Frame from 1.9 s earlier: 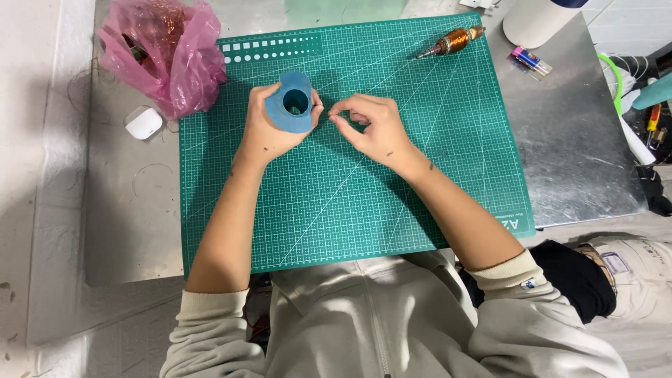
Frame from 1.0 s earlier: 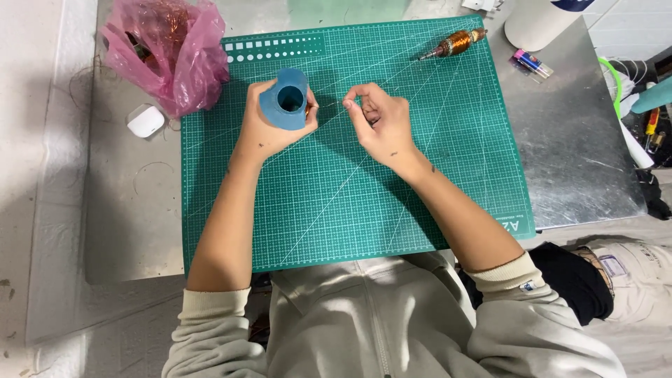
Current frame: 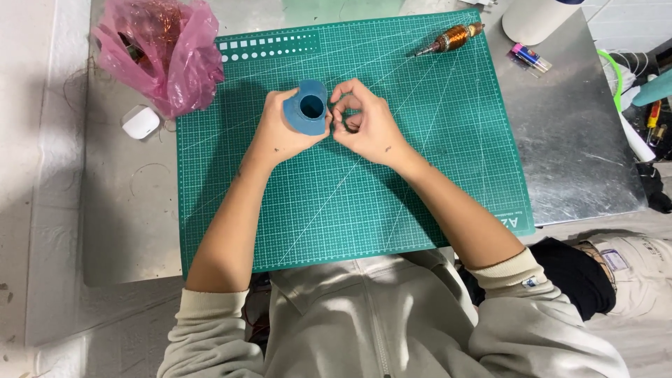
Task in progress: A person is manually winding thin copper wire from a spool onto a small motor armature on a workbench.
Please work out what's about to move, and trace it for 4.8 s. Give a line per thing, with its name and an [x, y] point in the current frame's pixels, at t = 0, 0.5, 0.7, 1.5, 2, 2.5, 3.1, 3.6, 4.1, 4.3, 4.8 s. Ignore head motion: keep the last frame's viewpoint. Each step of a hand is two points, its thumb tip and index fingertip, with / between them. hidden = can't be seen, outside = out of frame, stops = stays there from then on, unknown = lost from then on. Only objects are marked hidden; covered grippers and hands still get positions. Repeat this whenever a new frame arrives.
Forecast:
blue spool of copper wire: [308, 109] [309, 113] [308, 112] [308, 108] [305, 106] [306, 110] [308, 112] [302, 104] [300, 106] [309, 117] [331, 140]
left hand: [324, 116]/[309, 122] [328, 120]/[310, 127] [329, 121]/[309, 125] [327, 115]/[308, 124] [325, 110]/[305, 121] [321, 121]/[304, 126] [331, 122]/[312, 127] [322, 116]/[307, 119] [322, 121]/[307, 88] [328, 128]/[323, 92] [339, 124]/[340, 121]
right hand: [341, 128]/[332, 100] [342, 126]/[334, 104] [343, 123]/[337, 102] [344, 108]/[338, 105] [346, 108]/[341, 106] [339, 120]/[335, 110] [336, 130]/[328, 110] [337, 130]/[328, 108] [337, 120]/[331, 115] [341, 113]/[335, 109] [345, 108]/[338, 106]

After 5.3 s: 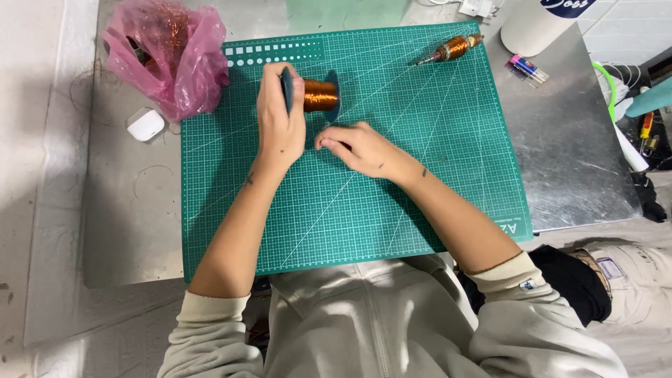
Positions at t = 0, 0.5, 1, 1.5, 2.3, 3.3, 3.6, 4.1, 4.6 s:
blue spool of copper wire: [314, 96] [336, 131] [349, 148] [342, 133] [328, 141] [327, 149] [322, 125] [329, 135] [327, 144]
left hand: [294, 79]/[297, 80] [343, 120]/[342, 109] [347, 141]/[359, 123] [343, 120]/[348, 86] [335, 111]/[332, 116] [336, 112]/[326, 136] [280, 94]/[314, 110] [332, 102]/[324, 115] [329, 106]/[335, 130]
right hand: [322, 141]/[314, 148] [351, 110]/[345, 120] [355, 136]/[341, 144] [354, 127]/[334, 121] [331, 145]/[323, 124] [354, 110]/[342, 114] [324, 135]/[314, 138] [341, 132]/[336, 139] [351, 113]/[344, 126]

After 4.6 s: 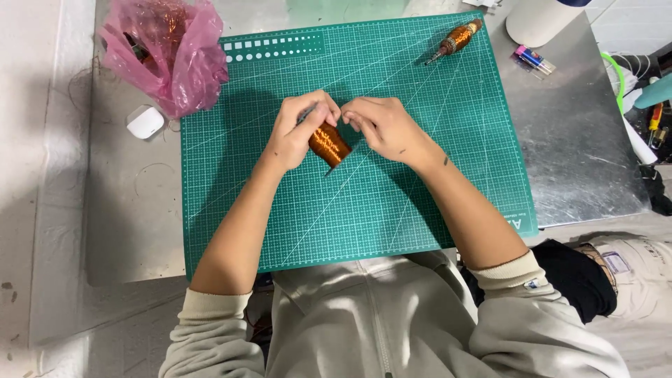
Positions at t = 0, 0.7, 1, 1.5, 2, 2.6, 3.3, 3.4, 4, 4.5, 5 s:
blue spool of copper wire: [327, 142] [329, 105] [339, 103] [339, 116] [322, 111] [314, 111] [320, 112] [321, 113] [315, 112] [310, 107] [308, 106]
left hand: [327, 103]/[335, 127] [317, 91]/[322, 95] [349, 115]/[324, 92] [350, 133]/[339, 119] [345, 117]/[339, 120] [336, 117]/[335, 117] [346, 118]/[335, 124] [346, 120]/[333, 126] [344, 115]/[334, 112] [339, 107]/[330, 102] [338, 106]/[326, 107]
right hand: [351, 109]/[344, 123] [342, 112]/[344, 132] [356, 112]/[354, 124] [351, 112]/[359, 131] [348, 117]/[350, 134] [352, 116]/[354, 119] [349, 113]/[349, 116] [347, 114]/[345, 116] [341, 128]/[342, 128] [349, 119]/[349, 122] [347, 123]/[350, 126]

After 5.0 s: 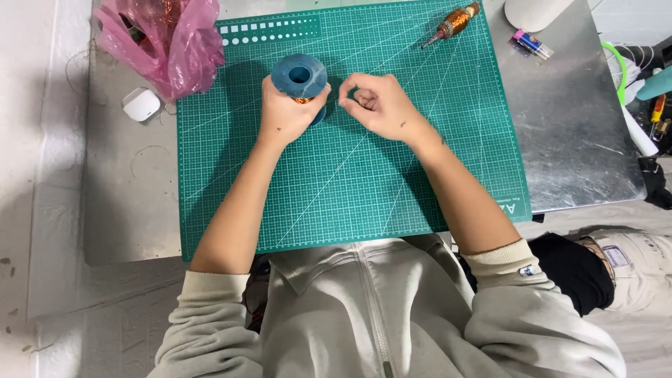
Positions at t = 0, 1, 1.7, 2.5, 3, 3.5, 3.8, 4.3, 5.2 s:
blue spool of copper wire: [300, 85] [316, 95] [313, 90] [308, 79] [306, 75] [317, 75] [321, 73] [319, 87] [295, 86]
copper-wound motor armature: [455, 22] [455, 22] [455, 22] [455, 22] [455, 22] [455, 22] [455, 22] [448, 26] [427, 28]
left hand: [330, 86]/[318, 86] [335, 101]/[324, 110] [332, 99]/[324, 101] [330, 97]/[310, 68] [330, 87]/[311, 57] [331, 80]/[303, 60] [323, 71]/[314, 63] [305, 60]/[300, 76] [275, 49]/[278, 66]
right hand: [339, 102]/[343, 106] [338, 103]/[343, 88] [341, 110]/[340, 88] [347, 90]/[346, 90] [332, 106]/[335, 110] [337, 97]/[334, 95] [335, 99]/[334, 98] [330, 109]/[328, 110] [311, 134]/[300, 144]

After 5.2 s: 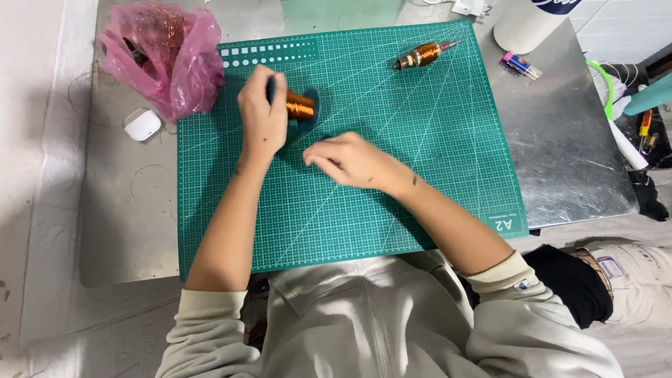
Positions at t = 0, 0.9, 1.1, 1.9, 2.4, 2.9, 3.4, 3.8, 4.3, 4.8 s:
blue spool of copper wire: [296, 106] [316, 139] [308, 123] [304, 109] [309, 130] [314, 140] [311, 126] [297, 110] [313, 138] [305, 108]
copper-wound motor armature: [423, 55] [423, 55] [423, 55] [423, 55] [423, 55] [424, 57] [419, 58] [418, 66] [411, 68] [418, 83]
left hand: [277, 72]/[280, 88] [322, 105]/[316, 121] [293, 82]/[306, 104] [276, 76]/[287, 95] [285, 87]/[303, 111] [318, 97]/[315, 123] [308, 85]/[306, 108] [268, 72]/[284, 95] [317, 100]/[315, 121] [284, 76]/[289, 92]
right hand: [312, 152]/[301, 162] [344, 108]/[335, 120] [328, 137]/[320, 148] [312, 155]/[309, 169] [324, 136]/[325, 151] [344, 108]/[336, 122] [339, 120]/[328, 131] [316, 143]/[312, 152] [347, 105]/[333, 112] [315, 146]/[306, 157]

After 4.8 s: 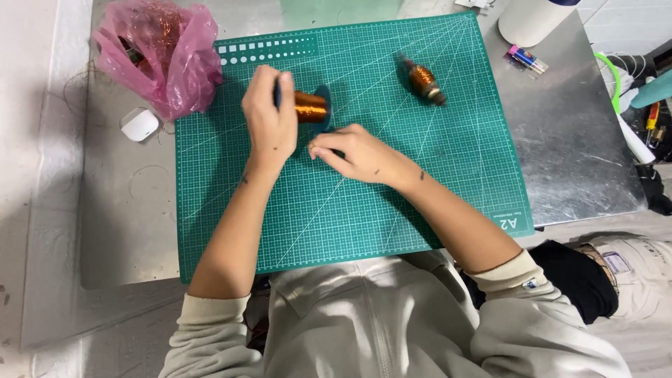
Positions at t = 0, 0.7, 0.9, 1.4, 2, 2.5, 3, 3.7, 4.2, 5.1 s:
blue spool of copper wire: [306, 106] [301, 103] [318, 142] [308, 114] [293, 101] [317, 135] [315, 125] [311, 122] [307, 121] [307, 137]
copper-wound motor armature: [422, 80] [398, 75] [397, 69] [398, 69] [396, 69] [394, 73] [388, 77] [376, 80] [370, 78] [369, 77]
left hand: [283, 74]/[288, 90] [279, 74]/[282, 88] [321, 101]/[317, 122] [296, 79]/[296, 96] [259, 68]/[276, 88] [304, 91]/[314, 115] [313, 87]/[308, 107] [303, 83]/[304, 100] [278, 77]/[292, 99] [299, 91]/[306, 115]
right hand: [315, 145]/[307, 156] [309, 159]/[305, 168] [343, 106]/[332, 118] [322, 147]/[308, 151] [313, 155]/[302, 163] [336, 128]/[328, 136] [343, 118]/[329, 124] [332, 131]/[318, 135] [327, 132]/[324, 143] [330, 134]/[327, 144]

